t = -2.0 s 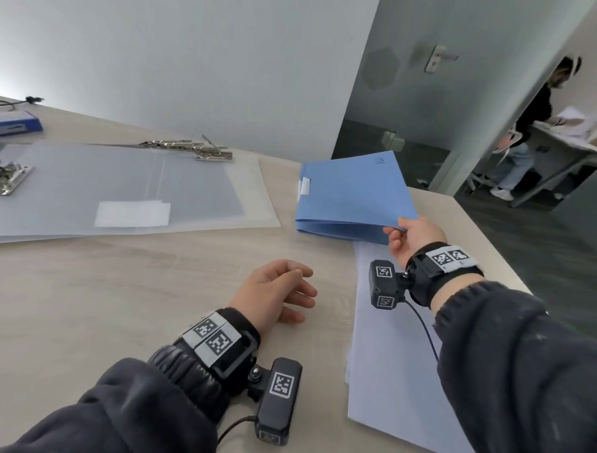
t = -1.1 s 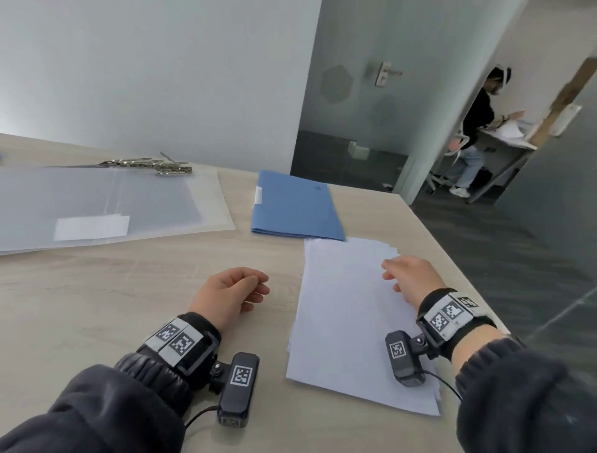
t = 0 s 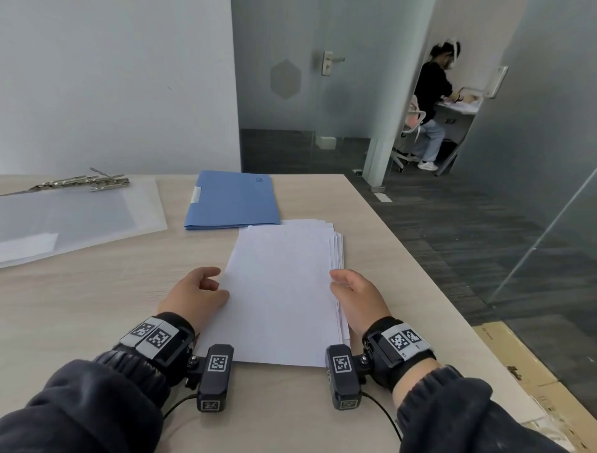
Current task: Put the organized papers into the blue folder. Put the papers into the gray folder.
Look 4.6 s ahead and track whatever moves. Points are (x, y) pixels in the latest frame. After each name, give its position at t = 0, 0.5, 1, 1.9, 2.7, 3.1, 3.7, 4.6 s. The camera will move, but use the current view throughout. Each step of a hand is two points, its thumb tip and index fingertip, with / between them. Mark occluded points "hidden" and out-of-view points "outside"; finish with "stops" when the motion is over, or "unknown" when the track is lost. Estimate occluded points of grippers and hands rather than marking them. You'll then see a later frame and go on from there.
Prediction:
bunch of white paper sheets: (280, 291) (274, 291) (275, 294) (252, 293) (222, 232) (96, 216) (90, 250) (144, 206)
left hand: (225, 292)/(221, 273) (222, 290)/(221, 272) (217, 291)/(214, 269) (195, 296)/(206, 279) (147, 268)/(153, 242) outside/(8, 236) outside (22, 224)/(29, 231)
right hand: (335, 284)/(329, 269) (331, 284)/(326, 271) (331, 284)/(326, 272) (327, 286)/(323, 272) (267, 250)/(261, 243) (139, 232)/(146, 236) (125, 249)/(119, 242) (173, 234)/(165, 235)

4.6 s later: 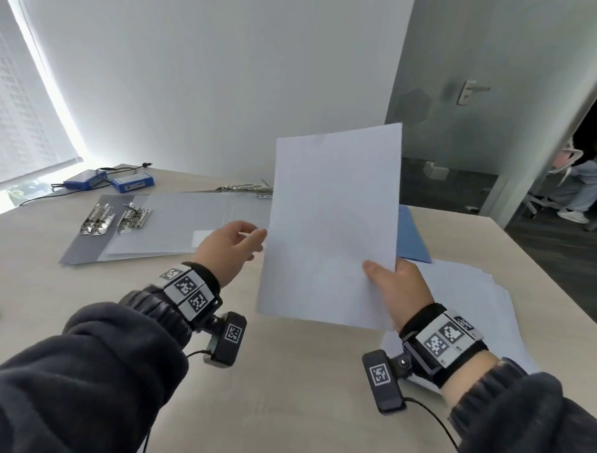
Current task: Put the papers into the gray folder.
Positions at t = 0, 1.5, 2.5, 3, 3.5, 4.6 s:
bunch of white paper sheets: (333, 227) (474, 227) (288, 281) (262, 301) (250, 340) (250, 347)
clear folder with metal clips: (196, 221) (297, 301) (322, 305) (350, 293) stops
left hand: (262, 228)/(260, 234) (366, 327)/(356, 328) (209, 269)/(215, 264) (209, 282)/(212, 291) stops
right hand: (366, 260)/(360, 260) (446, 259)/(442, 256) (335, 297)/(332, 295) (320, 312)/(316, 311) (307, 337)/(311, 332) (336, 336)/(322, 316)

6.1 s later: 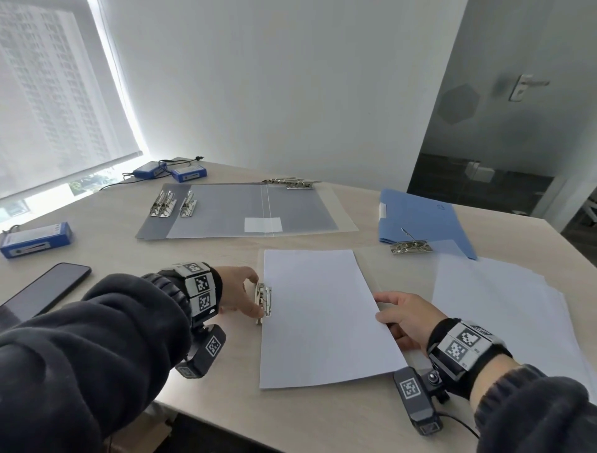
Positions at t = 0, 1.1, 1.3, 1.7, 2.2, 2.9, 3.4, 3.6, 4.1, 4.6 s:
left hand: (263, 317)/(256, 282) (281, 275)/(273, 250) (389, 316)/(383, 297) (501, 351)/(487, 327) (564, 422)/(558, 379) (580, 437)/(555, 376) (573, 425)/(555, 379) (561, 402)/(550, 375) outside/(555, 382) (573, 383)/(550, 374)
right hand: (380, 319)/(367, 302) (422, 312)/(413, 309) (495, 323)/(481, 321) outside outside outside outside outside outside outside

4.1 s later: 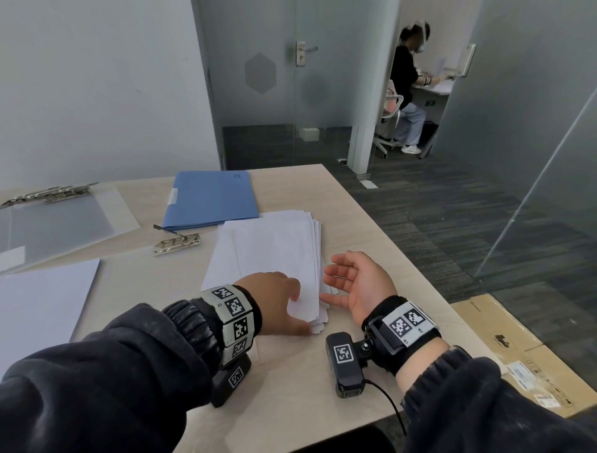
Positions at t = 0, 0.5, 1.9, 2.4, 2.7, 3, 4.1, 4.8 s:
bunch of white paper sheets: (268, 262) (266, 261) (325, 246) (299, 197) (305, 224) (304, 191) (273, 229) (90, 243)
clear folder with metal clips: (126, 285) (126, 285) (126, 285) (126, 285) (126, 285) (126, 285) (108, 328) outside
left hand: (318, 331)/(295, 301) (296, 299)/(286, 298) (276, 264)/(278, 261) (232, 217)/(238, 202) (244, 245)/(248, 231) (233, 219)/(239, 205) (150, 319)/(150, 285) outside
right hand: (343, 255)/(331, 261) (340, 260)/(329, 267) (350, 262)/(341, 248) (327, 238)/(320, 226) (330, 242)/(323, 238) (327, 212)/(322, 205) (285, 236)/(284, 238) (105, 256)/(95, 260)

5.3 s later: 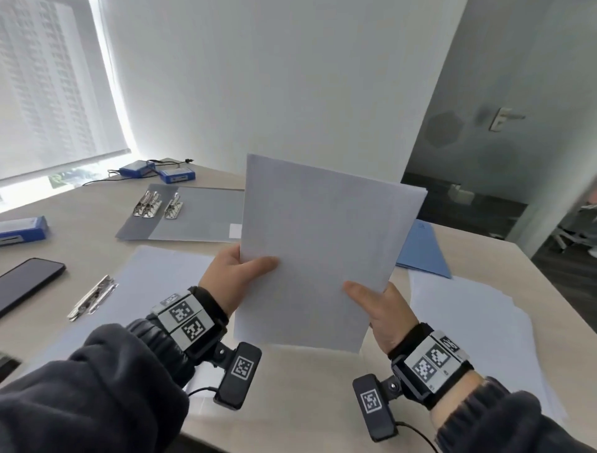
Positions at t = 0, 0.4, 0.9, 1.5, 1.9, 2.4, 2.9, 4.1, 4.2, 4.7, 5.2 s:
bunch of white paper sheets: (319, 254) (301, 323) (290, 351) (283, 345) (288, 341) (290, 340) stops
left hand: (280, 264)/(278, 255) (269, 298)/(268, 291) (245, 295)/(245, 296) (246, 295)/(244, 298) (244, 294)/(245, 293) (251, 283)/(245, 284) (243, 269)/(248, 270) (264, 289)/(258, 278) (264, 290)/(258, 279) (267, 303)/(271, 279) (283, 312)/(285, 282)
right hand: (340, 279)/(336, 280) (349, 293)/(342, 291) (339, 282)/(337, 273) (314, 273)/(324, 249) (331, 277)/(340, 267) (341, 277)/(342, 270) (343, 276)/(343, 270) (341, 268)/(336, 267) (332, 273)/(328, 275) (326, 279)/(325, 286) (323, 255)/(333, 242)

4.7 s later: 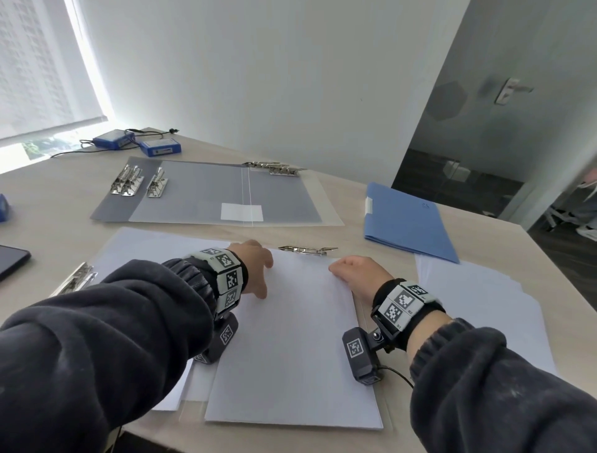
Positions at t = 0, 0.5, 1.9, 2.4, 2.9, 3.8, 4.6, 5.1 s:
bunch of white paper sheets: (140, 250) (140, 250) (140, 250) (140, 250) (140, 250) (306, 199) (430, 267) (436, 247)
bunch of white paper sheets: (295, 332) (295, 332) (295, 332) (295, 332) (297, 325) (412, 247) hidden hidden
clear folder with metal clips: (216, 318) (216, 318) (216, 318) (216, 318) (218, 316) (351, 215) (403, 261) (411, 247)
left hand: (266, 294)/(269, 267) (284, 305)/(284, 270) (280, 303)/(281, 269) (286, 328)/(280, 283) (288, 331)/(276, 289) (296, 252)/(299, 274) (338, 282)/(342, 251) (354, 262)/(356, 265)
right hand: (330, 267)/(329, 274) (327, 241)/(337, 225) (304, 255)/(295, 238) (362, 287)/(359, 282) (350, 311)/(345, 318) (456, 284)/(456, 264) (459, 280)/(451, 259) (483, 268)/(456, 268)

